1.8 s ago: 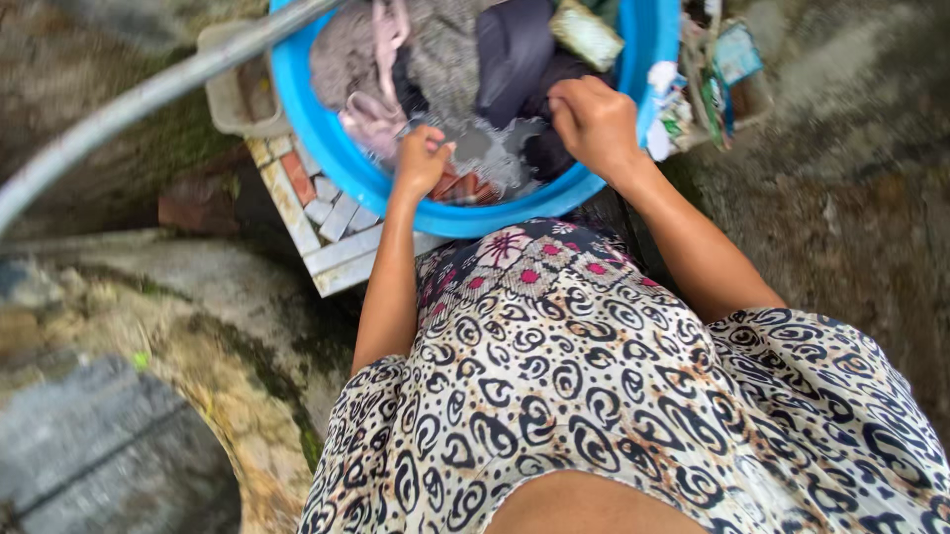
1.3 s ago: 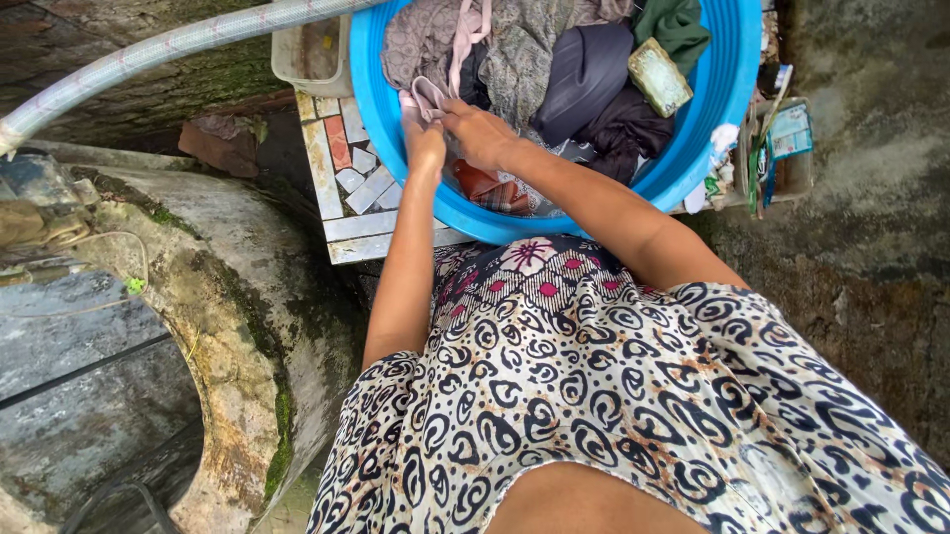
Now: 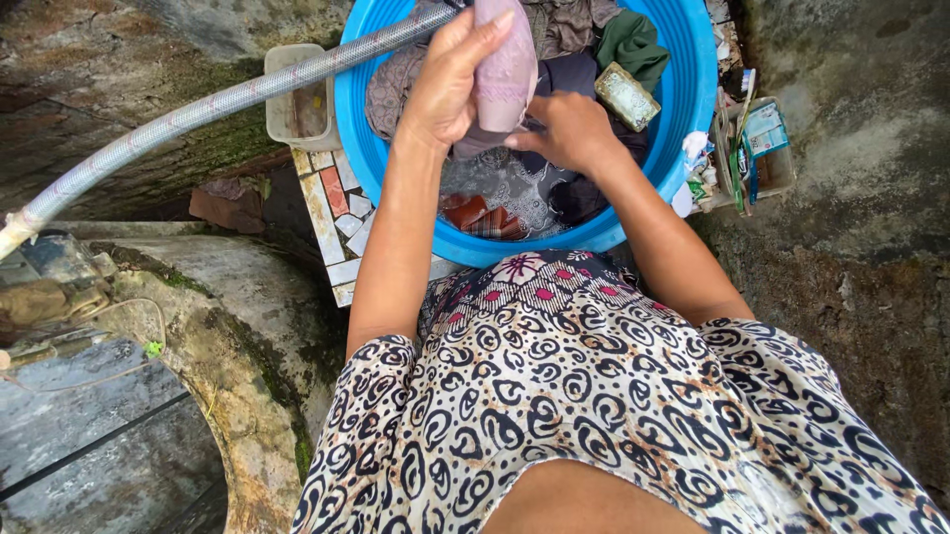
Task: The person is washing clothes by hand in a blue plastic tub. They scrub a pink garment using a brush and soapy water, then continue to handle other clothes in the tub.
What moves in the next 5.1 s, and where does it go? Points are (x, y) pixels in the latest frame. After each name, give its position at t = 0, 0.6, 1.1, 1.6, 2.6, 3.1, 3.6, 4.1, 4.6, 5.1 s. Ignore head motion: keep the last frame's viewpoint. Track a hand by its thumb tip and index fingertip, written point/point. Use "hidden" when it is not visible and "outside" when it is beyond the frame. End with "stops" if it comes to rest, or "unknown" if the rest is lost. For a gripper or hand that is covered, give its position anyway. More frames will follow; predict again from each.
pink bra: (503, 71) (518, 110) (522, 116) (513, 85) (551, 115) (541, 103) (513, 100) (522, 84) (504, 79) (535, 150)
green scrub brush: (626, 96) (626, 96) (619, 79) (530, 90) (733, 178) (703, 177) (528, 72) (495, 115) (495, 103) (502, 73)
left hand: (497, 22)/(511, 10) (495, 111)/(507, 116) (502, 117)/(521, 123) (500, 94)/(527, 99) (537, 87)/(568, 89) (510, 77)/(545, 76) (471, 79)/(530, 73) (433, 87)/(516, 74) (425, 103)/(514, 80) (449, 115)/(527, 102)
right hand: (511, 155)/(528, 121) (541, 93)/(548, 112) (606, 110)/(628, 57) (527, 105)/(534, 61) (720, 188)/(755, 157) (727, 156)/(694, 145) (526, 88)/(529, 45) (493, 146)/(481, 102) (490, 119)/(485, 81) (501, 83)/(501, 50)

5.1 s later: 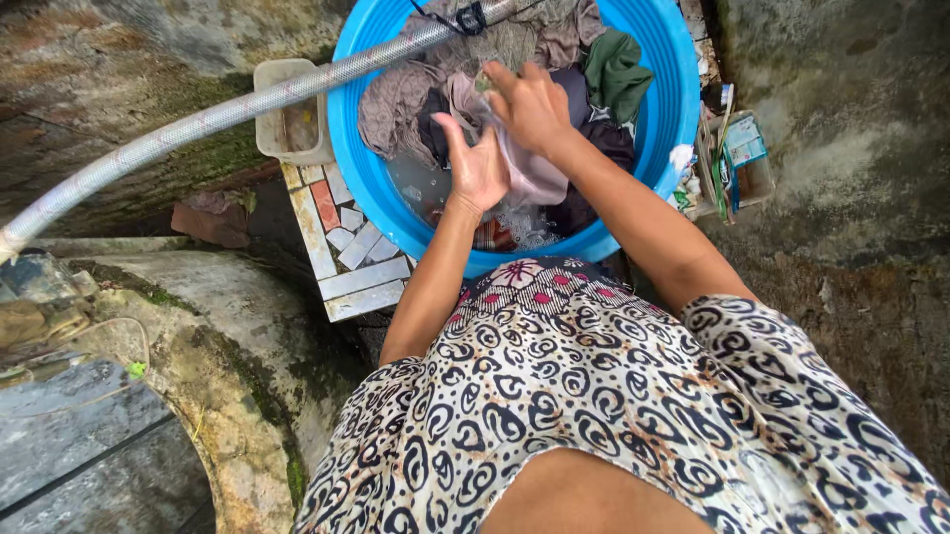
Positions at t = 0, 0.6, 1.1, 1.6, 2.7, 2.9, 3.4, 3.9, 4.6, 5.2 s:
pink bra: (522, 160) (487, 99) (498, 109) (516, 151) (517, 101) (521, 176) (499, 145) (517, 182) (520, 181) (510, 160)
green scrub brush: (490, 86) (492, 116) (494, 145) (500, 91) (487, 124) (495, 60) (498, 121) (513, 63) (510, 64) (526, 71)
left hand: (437, 127)/(513, 113) (419, 115)/(508, 105) (421, 123)/(501, 119) (449, 123)/(523, 119) (429, 84)/(499, 69) (453, 89)/(517, 75) (424, 80)/(499, 60) (443, 91)/(514, 72) (455, 92)/(521, 79) (421, 85)/(485, 68)
right hand: (489, 95)/(488, 63) (492, 137)/(489, 103) (494, 157)/(490, 124) (501, 99)/(502, 67) (489, 119)/(488, 79) (493, 88)/(495, 46) (492, 142)/(491, 98) (505, 85)/(508, 42) (505, 82)/(508, 38) (532, 85)/(532, 40)

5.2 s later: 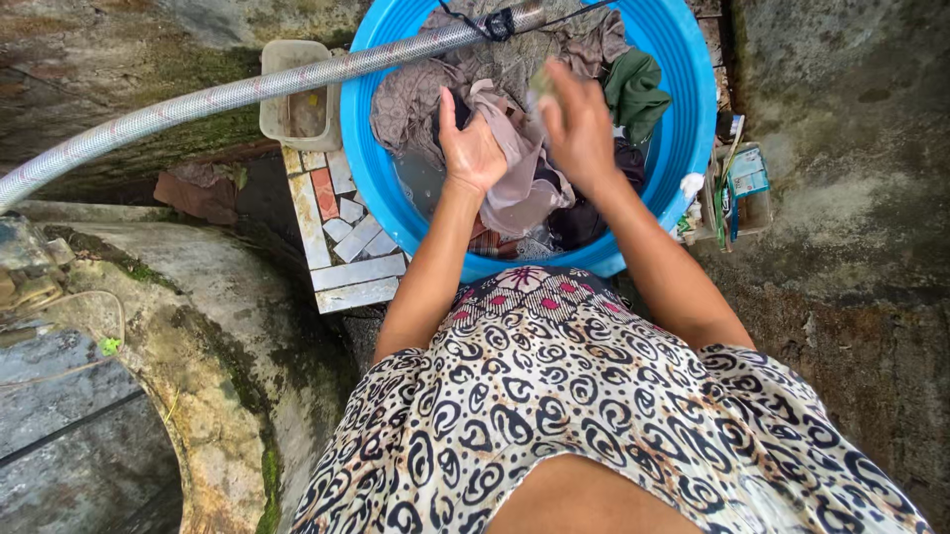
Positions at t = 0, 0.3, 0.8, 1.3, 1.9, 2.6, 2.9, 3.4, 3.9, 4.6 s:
pink bra: (517, 175) (518, 193) (504, 204) (511, 179) (515, 186) (521, 194) (526, 188) (526, 177) (525, 171) (519, 202)
green scrub brush: (543, 92) (513, 88) (505, 129) (535, 119) (509, 100) (524, 84) (534, 67) (567, 80) (562, 94) (526, 92)
left hand: (437, 94)/(500, 83) (455, 97)/(528, 92) (445, 101)/(512, 94) (443, 98)/(501, 82) (500, 95)/(507, 75) (532, 139)/(539, 107) (538, 150)/(545, 110) (533, 146)/(544, 93) (524, 114)/(527, 72) (535, 128)/(544, 87)
right hand: (548, 105)/(552, 63) (515, 110)/(520, 71) (497, 154)/(496, 111) (516, 151)/(538, 85) (519, 108)/(523, 73) (522, 100)/(528, 63) (528, 94)/(535, 57) (574, 63)/(579, 33) (568, 81)/(577, 42) (522, 104)/(534, 60)

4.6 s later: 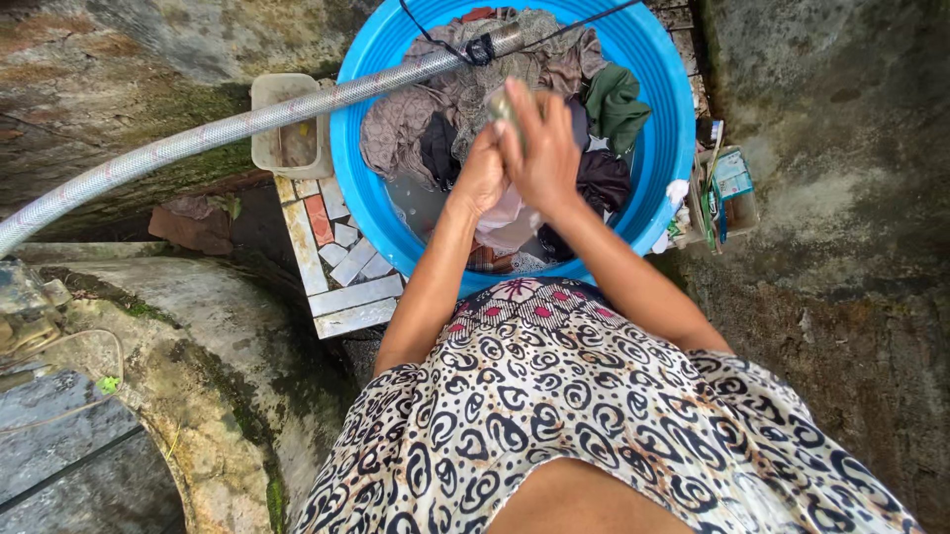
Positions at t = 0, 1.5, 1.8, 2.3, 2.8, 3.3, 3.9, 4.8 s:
pink bra: (508, 214) (515, 203) (509, 202) (515, 204) (512, 195) (509, 200) (503, 195) (489, 212)
green scrub brush: (508, 108) (513, 77) (505, 74) (503, 67) (507, 82) (497, 94) (501, 98) (483, 149)
left hand: (520, 142)/(527, 102) (512, 153)/(510, 95) (509, 149)/(512, 102) (472, 114)/(509, 97) (441, 103)/(501, 82) (430, 112)/(498, 96) (419, 105)/(488, 84) (431, 111)/(492, 102)
right hand: (505, 120)/(514, 78) (509, 97)/(517, 53) (504, 91)/(511, 49) (502, 89)/(513, 43) (511, 77)/(521, 33) (494, 72)/(497, 40) (504, 103)/(511, 63) (489, 156)/(488, 111)

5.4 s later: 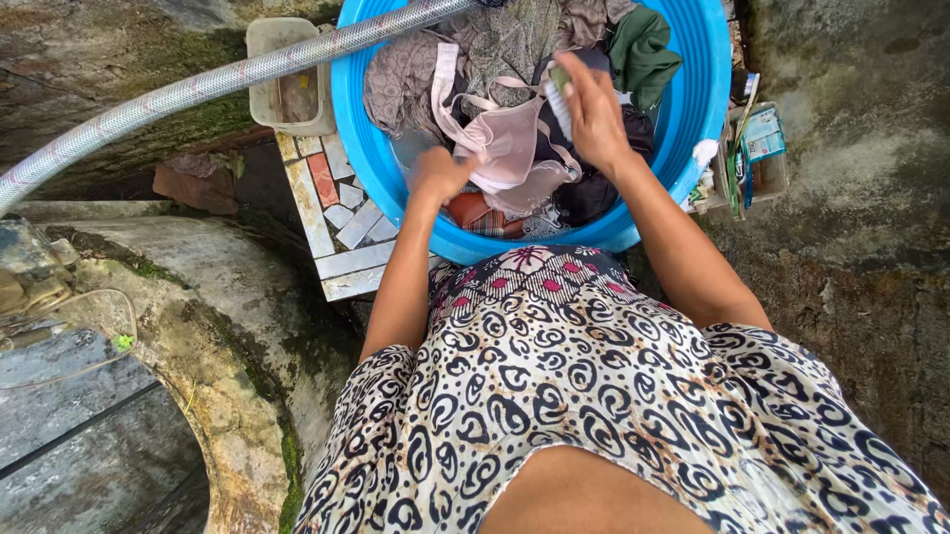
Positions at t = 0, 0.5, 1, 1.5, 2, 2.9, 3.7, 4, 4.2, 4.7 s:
pink bra: (505, 148) (510, 105) (495, 74) (501, 70) (496, 81) (478, 45) (514, 77) (541, 65) (544, 81) (535, 65)
green scrub brush: (560, 98) (571, 100) (551, 127) (528, 153) (504, 94) (497, 82) (566, 54) (605, 11) (607, 60) (550, 111)
left hand: (473, 152)/(445, 160) (490, 78)/(494, 72) (474, 123)/(457, 107) (480, 105)/(487, 99) (512, 138)/(519, 114) (513, 150)/(521, 111) (528, 134)/(530, 124) (522, 126)/(527, 135) (510, 113)/(524, 113) (543, 102)/(556, 81)
right hand: (570, 85)/(563, 54) (581, 83)/(574, 54) (565, 108)/(562, 80) (523, 146)/(517, 132) (511, 87)/(517, 55) (502, 98)/(502, 64) (551, 74)/(588, 14) (613, 51)/outside (601, 103)/(622, 22) (550, 121)/(565, 73)

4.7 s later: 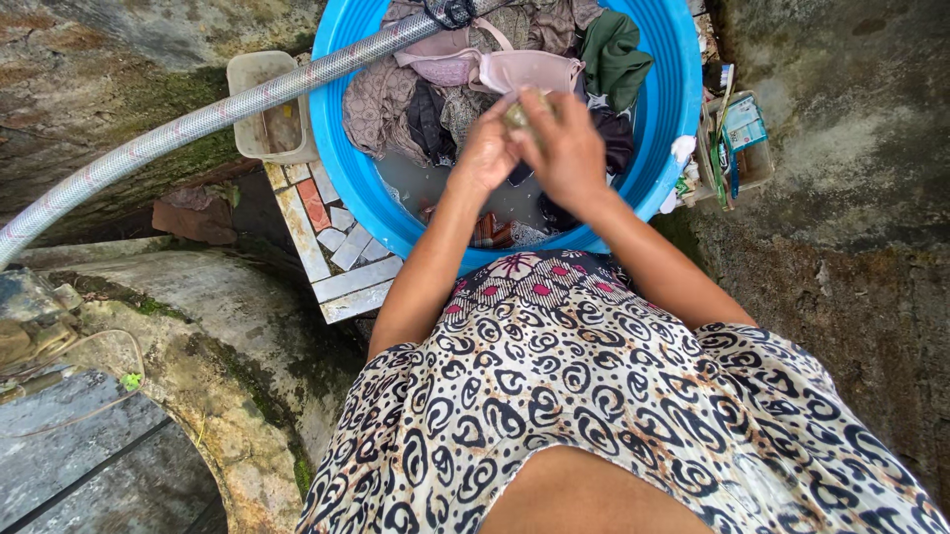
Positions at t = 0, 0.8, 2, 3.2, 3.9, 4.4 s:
pink bra: (508, 73) (487, 72) (483, 72) (486, 74) (493, 75) (494, 68)
green scrub brush: (522, 116) (530, 41) (527, 53) (521, 71) (554, 90) (514, 125)
left hand: (518, 107)/(529, 86) (515, 98)/(520, 77) (509, 86)/(519, 65) (534, 116)/(550, 95) (521, 104)/(537, 113) (474, 83)/(514, 75)
right hand: (523, 126)/(533, 78) (528, 59)/(540, 11) (526, 63)/(540, 16) (527, 94)/(532, 51) (540, 119)/(554, 50) (514, 139)/(518, 83)

